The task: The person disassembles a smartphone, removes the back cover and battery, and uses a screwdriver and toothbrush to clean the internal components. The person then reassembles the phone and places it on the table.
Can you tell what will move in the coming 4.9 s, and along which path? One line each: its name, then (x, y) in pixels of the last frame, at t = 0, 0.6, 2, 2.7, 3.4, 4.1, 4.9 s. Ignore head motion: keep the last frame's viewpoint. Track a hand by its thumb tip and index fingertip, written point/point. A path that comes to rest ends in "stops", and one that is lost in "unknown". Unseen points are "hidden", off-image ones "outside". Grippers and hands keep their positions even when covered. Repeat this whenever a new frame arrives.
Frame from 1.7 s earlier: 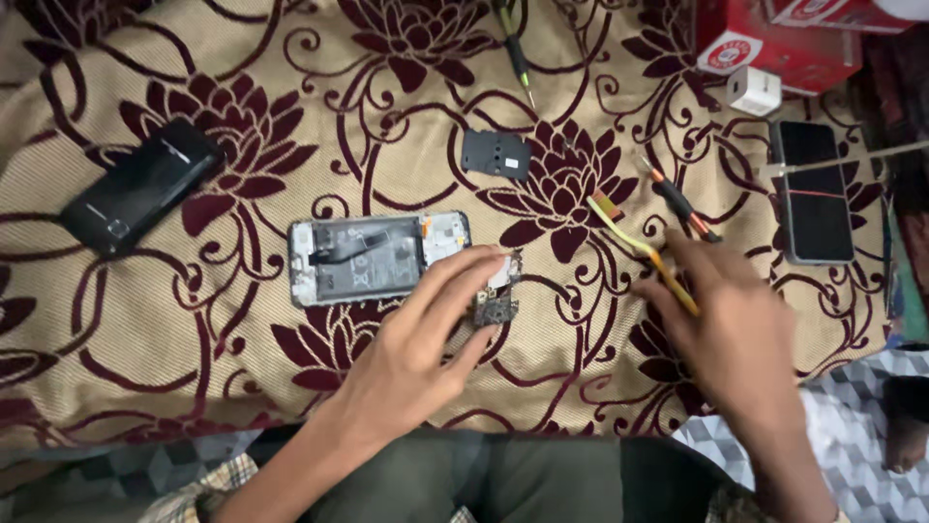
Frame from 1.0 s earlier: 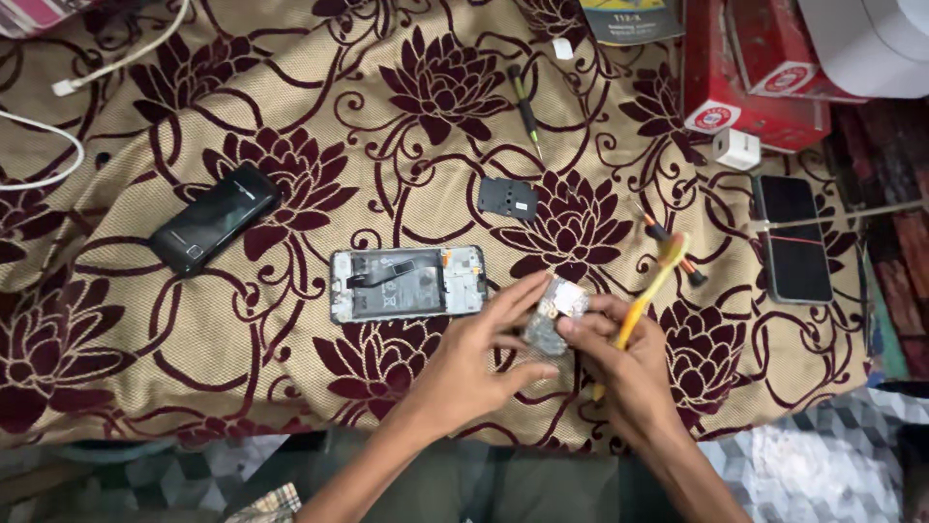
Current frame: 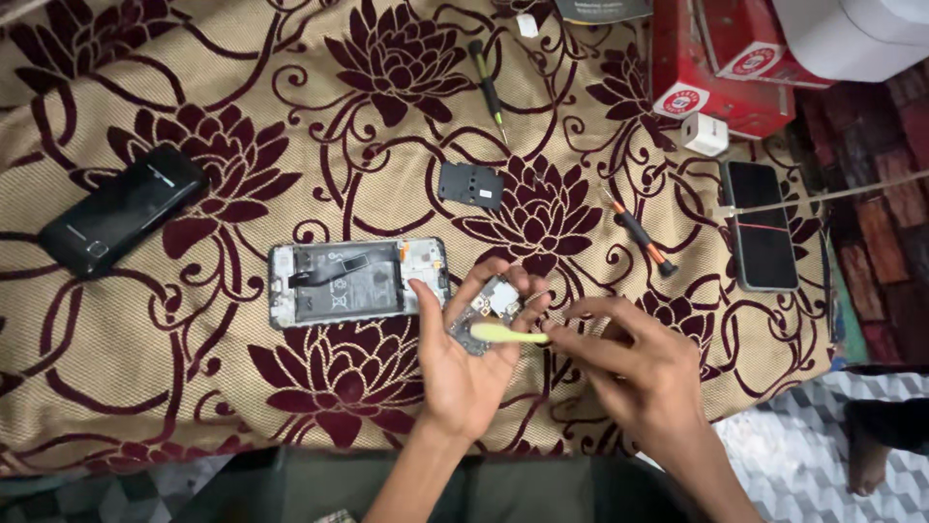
small phone circuit board: (486, 314) (503, 314) (501, 316) (495, 319) (506, 325) (505, 321) (505, 309)
yellow and orange toothbrush: (569, 338) (557, 346) (590, 342) (567, 369) (593, 322) (606, 320) (582, 357)
left hand: (410, 279)/(509, 272) (435, 284)/(525, 267) (429, 286)/(526, 261) (461, 285)/(515, 284) (457, 285)/(532, 256) (452, 281)/(517, 238) (456, 281)/(504, 244)
right hand: (580, 361)/(555, 330) (560, 364)/(546, 344) (597, 356)/(579, 334) (572, 382)/(558, 363) (598, 333)/(592, 315) (606, 330)/(599, 309) (591, 367)/(573, 355)

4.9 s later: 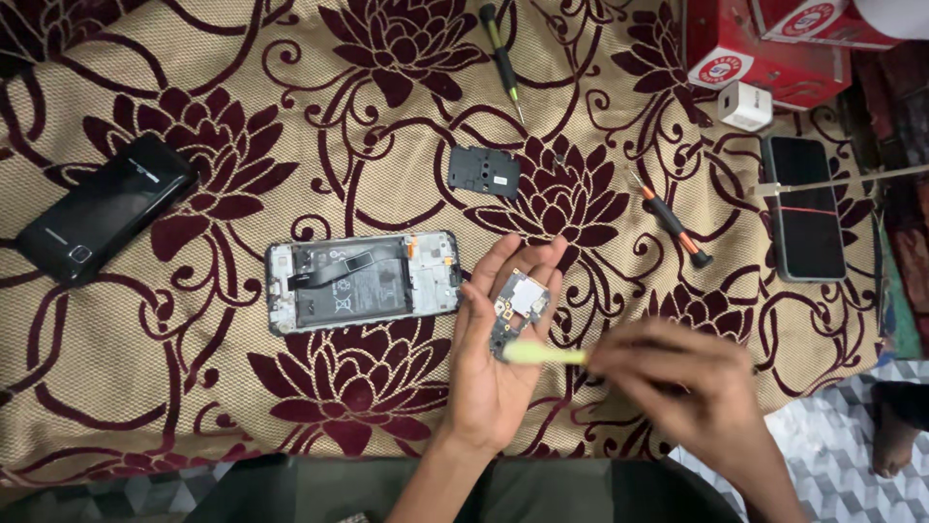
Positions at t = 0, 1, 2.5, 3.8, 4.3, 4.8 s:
small phone circuit board: (518, 311) (552, 332) (538, 336) (513, 323) stops
yellow and orange toothbrush: (602, 359) (627, 334) (654, 305) (608, 316) (591, 331) (561, 366)
left hand: (463, 282)/(516, 238) (493, 280)/(595, 266) (467, 270)/(604, 277) (445, 281)/(545, 272) (429, 277)/(541, 258) (412, 279)/(534, 276)
right hand: (612, 370)/(592, 357) (623, 341)/(609, 331) (672, 320)/(637, 302) (625, 336)/(607, 308) (606, 355)/(581, 330) (584, 398)/(550, 374)

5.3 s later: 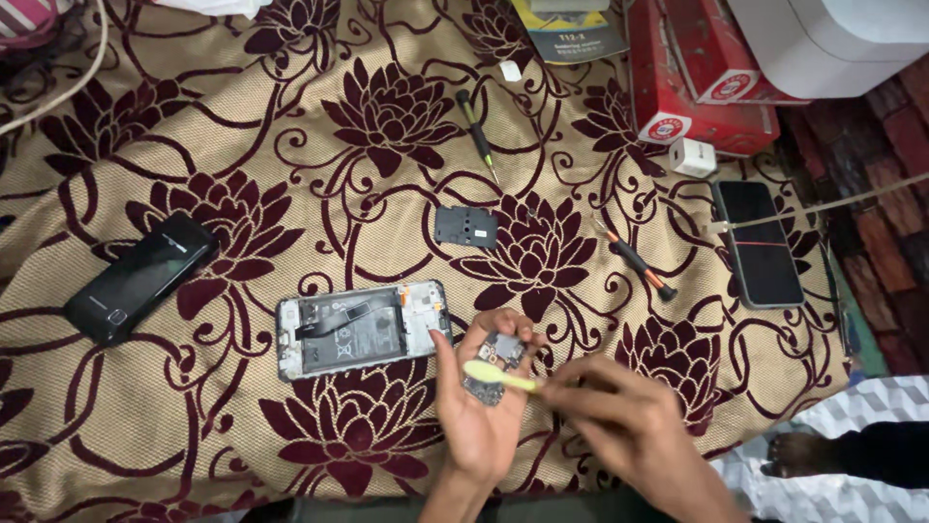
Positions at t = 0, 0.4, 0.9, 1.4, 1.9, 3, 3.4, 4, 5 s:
small phone circuit board: (493, 366) (491, 366) (492, 371) (499, 367) (513, 368) (509, 362) (503, 362) (544, 352) (512, 359)
yellow and orange toothbrush: (552, 391) (558, 407) (589, 383) (608, 348) (593, 352) (569, 400) (555, 410) (627, 375) (553, 383)
left hand: (432, 331)/(504, 341) (429, 333)/(494, 349) (428, 333)/(501, 348) (427, 333)/(522, 325) (437, 333)/(529, 300) (427, 336)/(518, 291) (423, 330)/(519, 317) (536, 356)/(536, 320) (434, 334)/(521, 324)
right hand: (574, 416)/(549, 392) (584, 426)/(559, 403) (604, 395)/(575, 383) (626, 361)/(598, 354) (615, 381)/(587, 346) (602, 428)/(560, 389) (577, 433)/(556, 405) (568, 385)/(565, 365) (591, 409)/(554, 372)

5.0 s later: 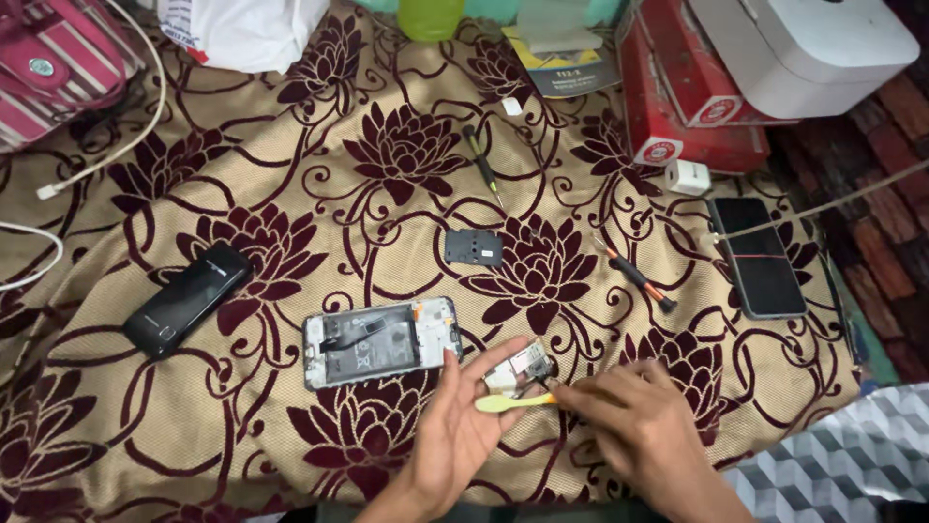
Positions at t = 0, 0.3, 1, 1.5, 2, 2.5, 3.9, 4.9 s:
small phone circuit board: (518, 372) (529, 375) (520, 382) (515, 381) (501, 362) (492, 356) (501, 360) (515, 368)
yellow and orange toothbrush: (560, 397) (586, 373) (589, 354) (593, 356) (602, 358) (612, 344) (564, 376) (807, 225)
left hand: (445, 347)/(528, 339) (501, 375)/(537, 352) (512, 394)/(486, 333) (515, 395)/(515, 344) (488, 377)/(500, 332) (474, 375)/(480, 332) (471, 374)/(491, 332) (483, 371)/(509, 343)
right hand: (598, 422)/(560, 385) (607, 396)/(578, 361) (610, 393)/(580, 350) (612, 372)/(589, 349) (621, 378)/(597, 357) (625, 358)/(610, 333) (581, 389)/(558, 364) (733, 267)/(800, 247)

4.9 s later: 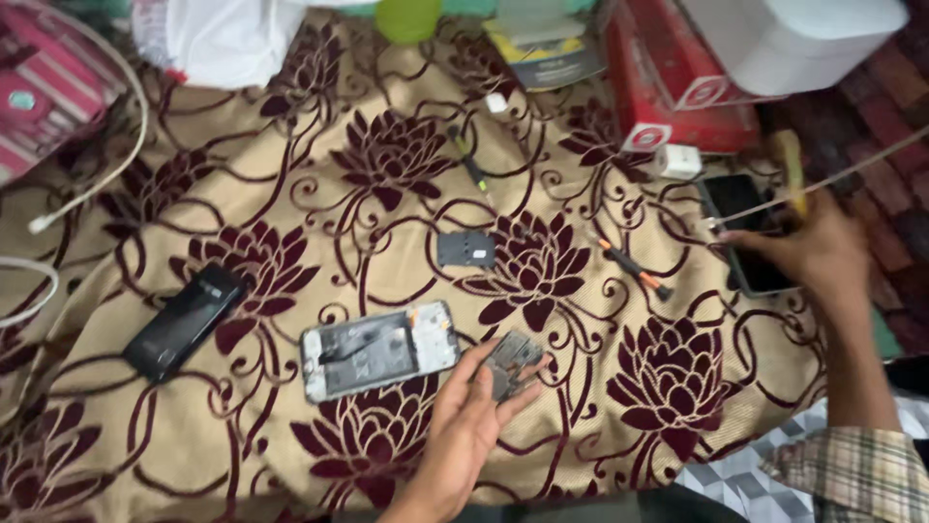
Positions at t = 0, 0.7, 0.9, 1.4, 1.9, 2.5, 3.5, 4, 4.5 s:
yellow and orange toothbrush: (798, 196) (774, 219) (776, 220) (839, 260) (577, 356) (583, 354) (557, 401) (579, 367) (582, 362)
left hand: (480, 370)/(504, 340) (482, 373)/(504, 344) (482, 374)/(503, 345) (494, 375)/(500, 329) (501, 384)/(501, 335) stops
right hand: (727, 245)/(794, 219) (720, 241)/(817, 212) (719, 240)/(820, 214) (773, 268)/(829, 268) (596, 382)/(573, 348) (596, 387)/(577, 360) (580, 405)/(560, 378) (588, 390)/(573, 362) (592, 391)/(573, 369)

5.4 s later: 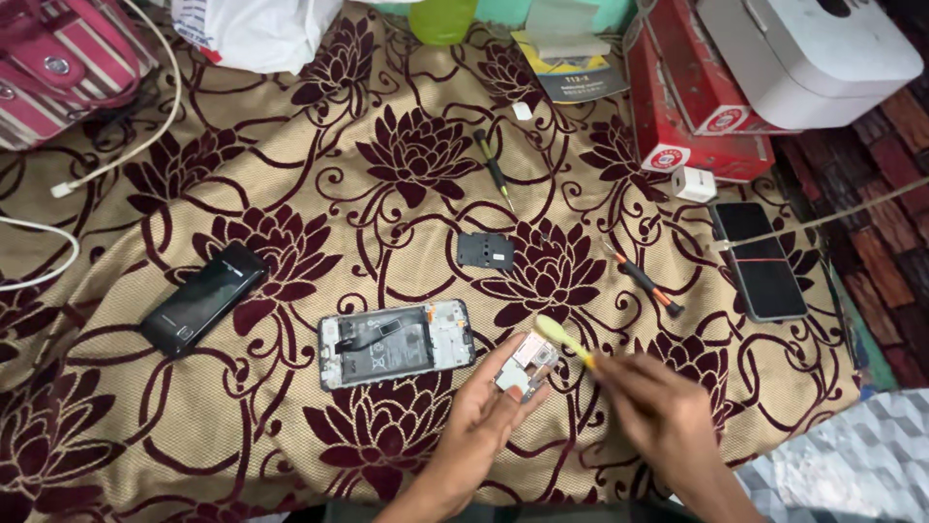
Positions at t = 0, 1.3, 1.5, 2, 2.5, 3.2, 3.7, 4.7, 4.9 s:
small phone circuit board: (527, 365) (521, 360) (521, 361) (523, 360) (523, 364) (492, 408) (477, 410) (473, 418) (472, 416)
yellow and orange toothbrush: (597, 366) (615, 361) (601, 368) (589, 384) (574, 392) (609, 388) (533, 465) (543, 430) (543, 453)
left hand: (518, 390)/(521, 332) (495, 370)/(513, 332) (495, 372)/(513, 334) (496, 371)/(512, 336) (512, 390)/(512, 335) (432, 348)/(477, 390) (427, 337)/(511, 326) (422, 340)/(519, 341) (414, 339)/(513, 343)
right hand: (607, 394)/(595, 366) (620, 385)/(605, 361) (611, 392)/(599, 365) (604, 398)/(593, 373) (594, 397)/(574, 373) (617, 403)/(609, 382) (551, 470)/(532, 447) (555, 448)/(536, 422) (559, 469)/(536, 448)

